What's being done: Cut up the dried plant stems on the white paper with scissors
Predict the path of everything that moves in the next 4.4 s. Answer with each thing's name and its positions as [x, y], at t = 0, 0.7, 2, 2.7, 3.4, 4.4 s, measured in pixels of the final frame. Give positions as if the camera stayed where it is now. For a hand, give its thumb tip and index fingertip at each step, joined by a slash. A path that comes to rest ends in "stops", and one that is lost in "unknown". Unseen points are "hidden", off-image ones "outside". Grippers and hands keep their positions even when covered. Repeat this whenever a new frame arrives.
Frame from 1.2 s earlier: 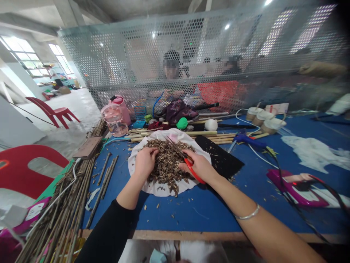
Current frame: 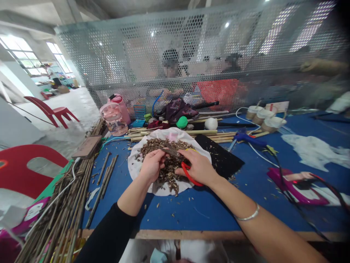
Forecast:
red and yellow handled scissors: [182, 159] [182, 159] [182, 159] [182, 159] [190, 151] [186, 150]
left hand: [168, 150]/[169, 153] [169, 154]/[170, 158] [171, 153]/[170, 155] [162, 154]/[162, 148] [159, 150]/[161, 145] [172, 156]/[174, 154]
right hand: [176, 169]/[177, 152] [176, 170]/[177, 154] [175, 171]/[177, 152] [176, 170]/[177, 152] [183, 155]/[185, 146] [181, 158]/[183, 146]

